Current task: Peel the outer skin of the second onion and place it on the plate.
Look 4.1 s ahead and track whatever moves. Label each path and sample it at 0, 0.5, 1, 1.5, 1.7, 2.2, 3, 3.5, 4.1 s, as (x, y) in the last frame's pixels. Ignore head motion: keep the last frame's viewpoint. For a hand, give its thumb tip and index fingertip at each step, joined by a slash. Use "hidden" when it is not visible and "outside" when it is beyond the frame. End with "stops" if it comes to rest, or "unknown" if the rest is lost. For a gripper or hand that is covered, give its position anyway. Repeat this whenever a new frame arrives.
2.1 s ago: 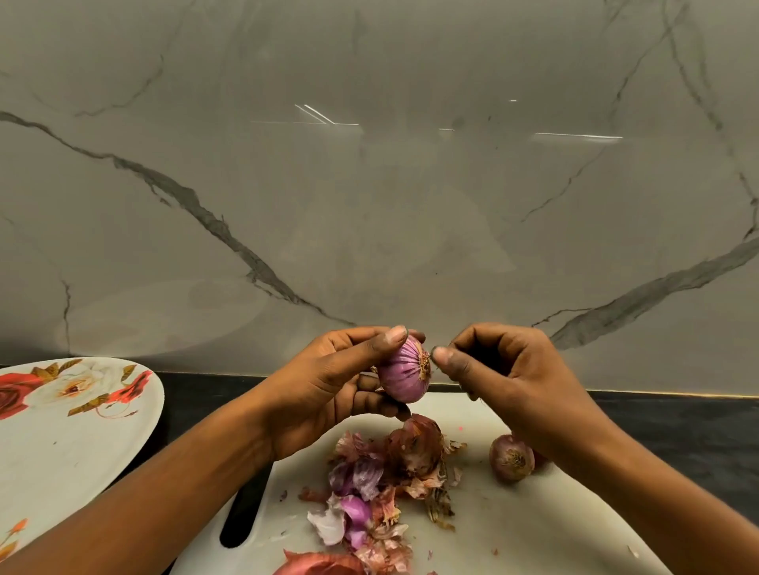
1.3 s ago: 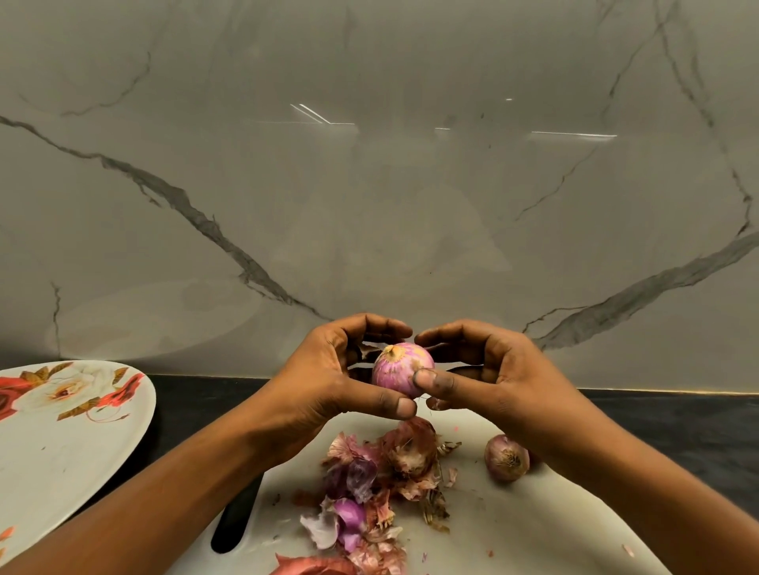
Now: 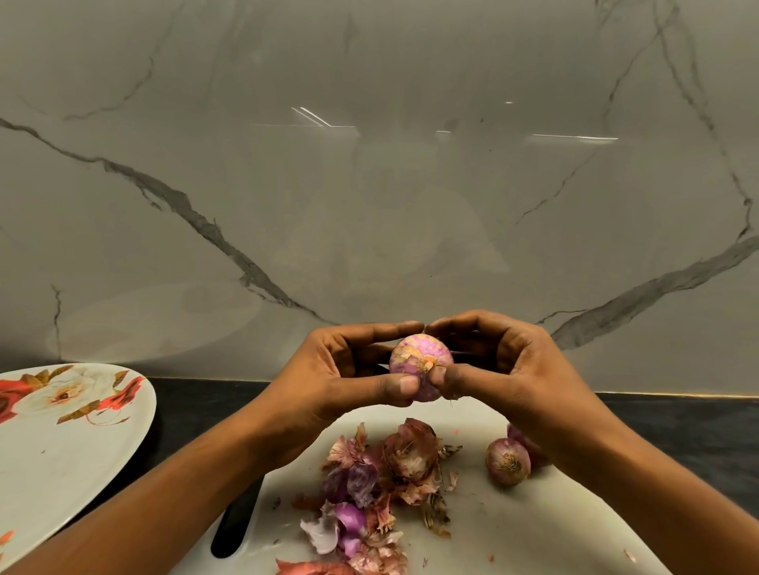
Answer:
small red onion: (421, 366) (423, 383) (424, 384) (417, 390) (420, 397) (416, 397) (421, 404) (416, 382) (408, 355)
left hand: (406, 390)/(417, 331) (408, 407)/(419, 348) (406, 404)/(420, 345) (405, 396)/(422, 352) (405, 403)/(424, 359) (403, 395)/(423, 357) (403, 391)/(431, 360) (400, 376)/(422, 342) (392, 354)/(411, 321)
right hand: (435, 382)/(431, 336) (442, 387)/(434, 352) (437, 406)/(430, 355) (442, 388)/(431, 366) (435, 400)/(433, 374) (444, 384)/(440, 377) (453, 378)/(445, 378) (443, 373)/(435, 360) (468, 335)/(450, 337)

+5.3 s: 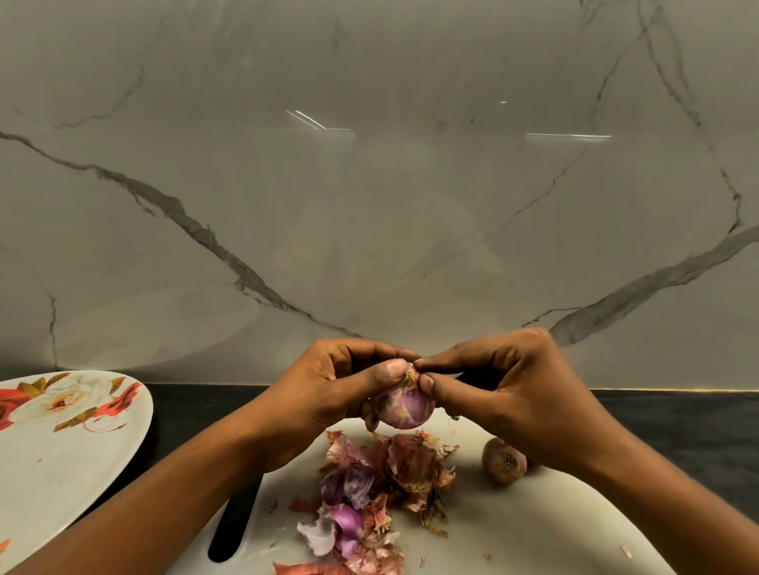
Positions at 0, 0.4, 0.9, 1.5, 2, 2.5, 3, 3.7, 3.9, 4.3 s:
small red onion: (403, 398) (406, 411) (403, 407) (404, 390) (400, 371) (407, 372) (408, 364) (396, 357) (398, 378) (396, 394)
left hand: (395, 365)/(418, 358) (397, 378)/(419, 370) (396, 373)/(418, 363) (393, 365)/(415, 354) (388, 360)/(403, 336) (394, 368)/(403, 337) (390, 358)/(405, 330) (378, 340)/(395, 322) (380, 335)/(403, 334) (400, 340)/(407, 314)
right hand: (432, 385)/(420, 363) (426, 388)/(416, 386) (424, 387)/(411, 375) (435, 365)/(430, 370) (430, 372)/(421, 345) (434, 359)/(425, 341) (455, 337)/(448, 338) (444, 359)/(438, 343) (430, 377)/(414, 346) (424, 377)/(405, 359)

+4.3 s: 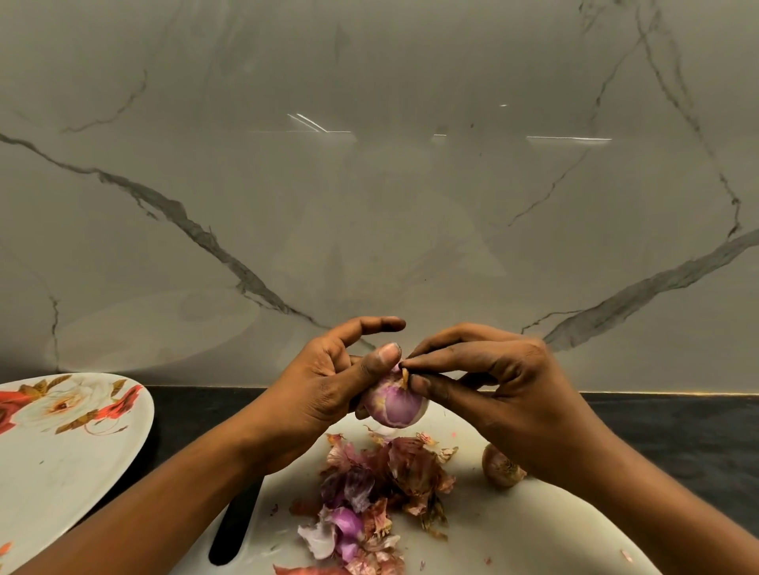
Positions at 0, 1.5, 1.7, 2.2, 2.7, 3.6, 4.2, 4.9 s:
small red onion: (396, 397) (416, 391) (425, 379) (407, 383) (412, 379) (405, 368) (410, 384) (405, 363)
left hand: (400, 343)/(407, 317) (404, 358)/(413, 336) (414, 387)/(411, 344) (411, 405)/(406, 350) (409, 401)/(411, 346) (399, 385)/(406, 334) (407, 402)/(413, 348) (400, 396)/(404, 329)
right hand: (425, 380)/(406, 362) (431, 356)/(423, 364) (441, 348)/(434, 353) (425, 370)/(411, 352) (444, 350)/(427, 345) (432, 365)/(423, 338) (425, 386)/(417, 349) (430, 394)/(420, 327)

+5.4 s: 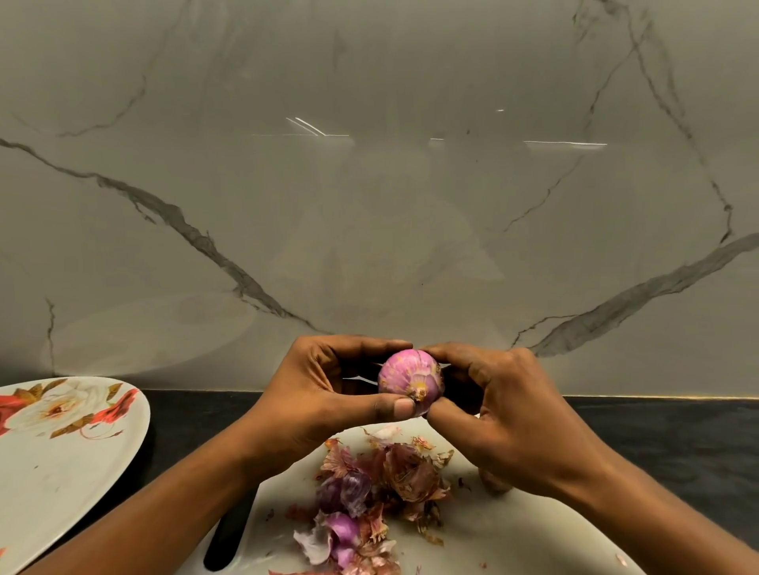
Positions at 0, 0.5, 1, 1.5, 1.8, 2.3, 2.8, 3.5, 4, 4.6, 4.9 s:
small red onion: (410, 381) (411, 381) (411, 385) (424, 428) (414, 392) (403, 378) (410, 395) (408, 368) (410, 365) (403, 358) (402, 365)
left hand: (400, 411)/(405, 348) (402, 409)/(405, 349) (401, 405)/(408, 353) (411, 434)/(428, 389) (399, 414)/(411, 357) (385, 379)/(401, 343) (396, 405)/(409, 360) (394, 371)/(397, 323) (401, 397)/(406, 348) (383, 354)/(409, 348) (389, 364)/(407, 339)
right hand: (427, 396)/(407, 364) (426, 391)/(411, 378) (434, 379)/(413, 377) (436, 396)/(417, 385) (460, 366)/(436, 350) (432, 369)/(418, 353) (421, 391)/(412, 363) (434, 375)/(427, 338) (434, 388)/(420, 345) (439, 386)/(418, 358) (438, 369)/(417, 352)

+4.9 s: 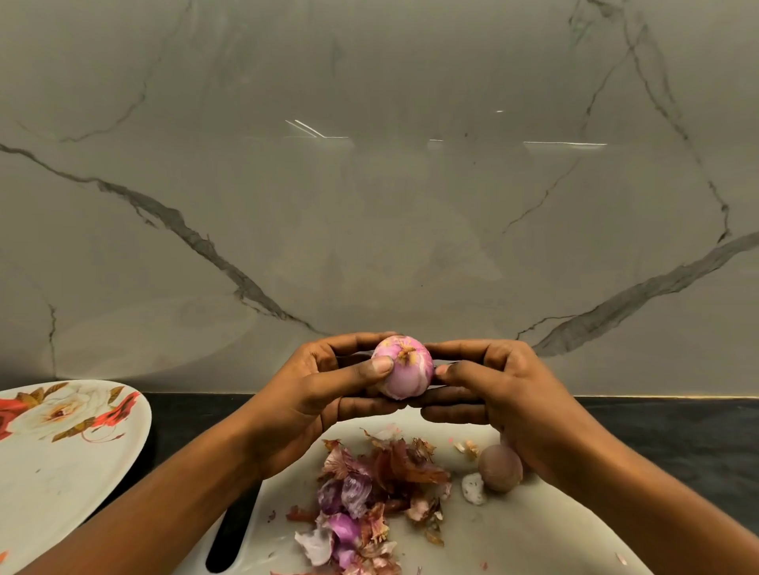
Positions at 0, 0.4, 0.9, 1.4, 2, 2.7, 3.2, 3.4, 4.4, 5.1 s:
small red onion: (402, 366) (406, 375) (413, 390) (413, 383) (405, 358) (395, 360) (393, 374) (399, 388) (405, 400) (402, 388)
left hand: (388, 366)/(406, 341) (394, 373)/(411, 351) (406, 405)/(417, 360) (408, 391)/(415, 352) (380, 350)/(406, 331) (382, 349)/(412, 356) (392, 409)/(403, 342) (397, 422)/(413, 356) (406, 431)/(414, 370) (405, 412)/(411, 355)
right hand: (438, 370)/(417, 353) (433, 377)/(423, 357) (430, 389)/(415, 357) (442, 390)/(418, 350) (429, 391)/(426, 346) (439, 388)/(426, 353) (424, 374)/(417, 354) (424, 392)/(414, 358) (418, 398)/(404, 392) (427, 403)/(411, 357)

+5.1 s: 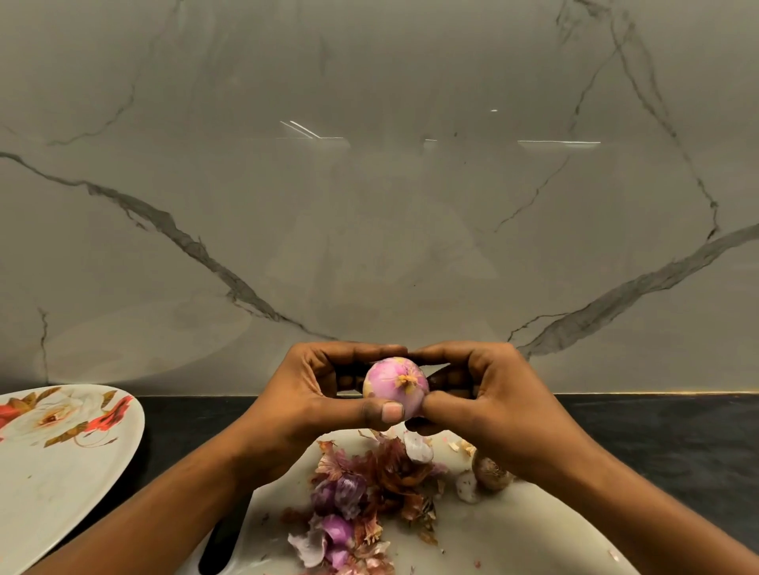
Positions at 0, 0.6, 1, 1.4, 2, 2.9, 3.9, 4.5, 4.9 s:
small red onion: (395, 388) (397, 370) (395, 375) (386, 378) (395, 396) (397, 402) (398, 402) (385, 358) (389, 365)
left hand: (397, 412)/(404, 355) (378, 380)/(400, 341) (376, 385)/(399, 343) (383, 388)/(406, 337) (390, 428)/(413, 362) (393, 427)/(412, 364) (410, 435)/(409, 370) (383, 385)/(383, 328) (389, 397)/(389, 340)
right hand: (419, 403)/(403, 357) (436, 395)/(408, 347) (438, 391)/(401, 365) (418, 373)/(400, 357) (425, 398)/(409, 368) (419, 396)/(396, 371) (424, 380)/(421, 380) (415, 389)/(414, 392) (415, 381)/(411, 381)

